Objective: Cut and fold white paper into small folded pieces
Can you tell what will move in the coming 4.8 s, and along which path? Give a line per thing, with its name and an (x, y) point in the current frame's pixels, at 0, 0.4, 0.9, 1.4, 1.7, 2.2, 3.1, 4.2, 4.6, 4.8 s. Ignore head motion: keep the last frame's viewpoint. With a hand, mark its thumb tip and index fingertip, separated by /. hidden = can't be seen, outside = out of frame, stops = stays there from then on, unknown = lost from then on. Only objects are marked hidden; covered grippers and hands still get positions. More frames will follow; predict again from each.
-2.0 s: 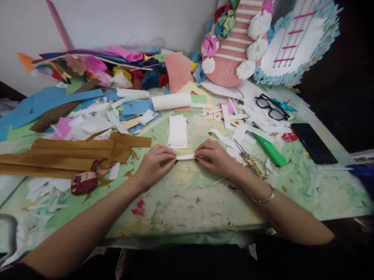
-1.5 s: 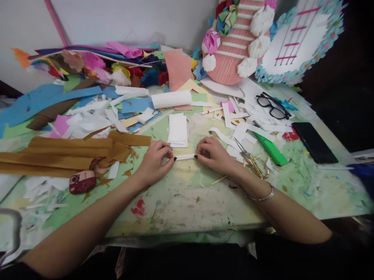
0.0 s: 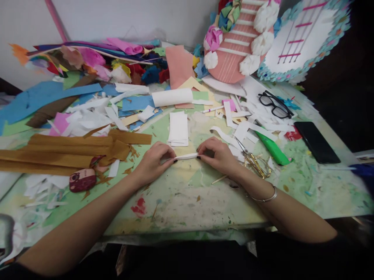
left hand: (174, 158)/(174, 159) (172, 155)/(178, 158) (172, 156)/(178, 157) (178, 156)/(175, 153) (179, 158)/(176, 156) (179, 160)/(174, 158) (178, 158)/(178, 159) (182, 163)/(189, 158) (183, 166)/(186, 160) (181, 167)/(186, 157)
right hand: (201, 155)/(200, 157) (201, 156)/(202, 156) (203, 155)/(203, 153) (201, 158)/(198, 158) (197, 161)/(196, 159) (198, 160)/(198, 159) (201, 156)/(199, 155) (200, 154)/(194, 159) (194, 166)/(188, 160) (195, 167)/(188, 159)

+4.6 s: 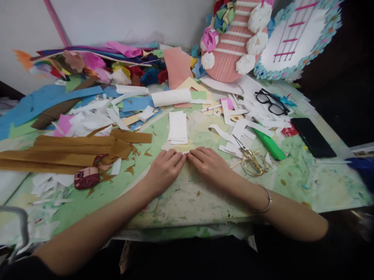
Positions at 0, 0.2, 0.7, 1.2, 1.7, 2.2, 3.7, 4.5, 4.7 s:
folded white paper strip: (186, 154) (186, 154) (185, 154) (184, 154) (183, 141) (194, 116) (196, 115) stops
white paper sheet with pointed end: (178, 125) (178, 125) (178, 125) (178, 125) (178, 125) (178, 125) (181, 138) (188, 159) (187, 159)
left hand: (183, 163)/(186, 157) (181, 164)/(186, 154) (176, 162)/(179, 156) (181, 157)/(177, 160) (173, 141)/(175, 140) (189, 104)/(184, 108) (182, 151)/(184, 152) (183, 172)/(188, 178) (185, 173)/(188, 175)
right hand: (193, 163)/(188, 158) (194, 163)/(188, 156) (196, 162)/(191, 155) (190, 155)/(193, 155) (195, 142)/(192, 143) (200, 116)/(199, 116) (191, 150)/(189, 151) (198, 172)/(194, 177) (195, 171)/(192, 177)

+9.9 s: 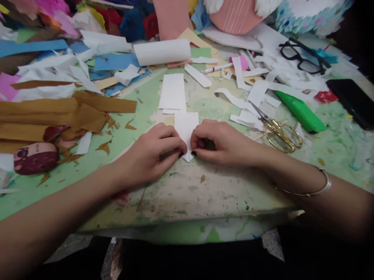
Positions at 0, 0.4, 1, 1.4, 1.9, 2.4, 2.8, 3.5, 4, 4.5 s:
left hand: (179, 151)/(186, 155) (175, 149)/(184, 156) (178, 149)/(184, 147) (177, 149)/(184, 145) (175, 162)/(187, 160) (173, 171)/(187, 163) (178, 175)/(192, 166) (177, 171)/(192, 161) (177, 180)/(193, 160) (212, 216)/(193, 158)
right hand: (200, 150)/(198, 153) (200, 151)/(199, 153) (200, 151)/(198, 153) (200, 151)/(199, 153) (200, 150)/(199, 152) (199, 150)/(198, 152) (199, 148)/(198, 152) (196, 149)/(197, 150) (202, 143)/(202, 143) (203, 143)/(202, 144)

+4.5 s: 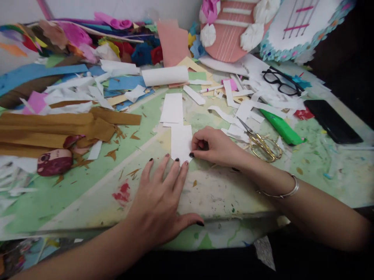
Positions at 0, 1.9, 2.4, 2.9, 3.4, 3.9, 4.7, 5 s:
white paper sheet with pointed end: (181, 144) (181, 143) (182, 116) (177, 130) (183, 127) (179, 132) (181, 137) (181, 137)
right hand: (197, 152)/(196, 153) (180, 136)/(178, 124) (198, 108)/(194, 97) (191, 153)/(175, 127) (189, 146)/(185, 131) (194, 143)/(188, 148) (191, 144)/(183, 137) (188, 146)/(183, 136)

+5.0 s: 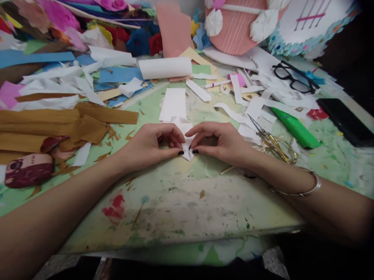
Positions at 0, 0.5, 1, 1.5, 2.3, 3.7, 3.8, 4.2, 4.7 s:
left hand: (184, 151)/(184, 146) (183, 149)/(183, 148) (183, 156)/(184, 160) (181, 168)/(184, 160) (182, 171)/(187, 162) (192, 178)/(192, 159) (192, 182)/(192, 158) (190, 183)/(190, 159) (189, 184)/(190, 159)
right hand: (194, 150)/(188, 139) (194, 149)/(187, 139) (195, 149)/(187, 137) (195, 149)/(187, 136) (194, 149)/(187, 136) (194, 147)/(190, 135) (196, 144)/(193, 134) (194, 147)/(197, 142) (196, 147)/(199, 145)

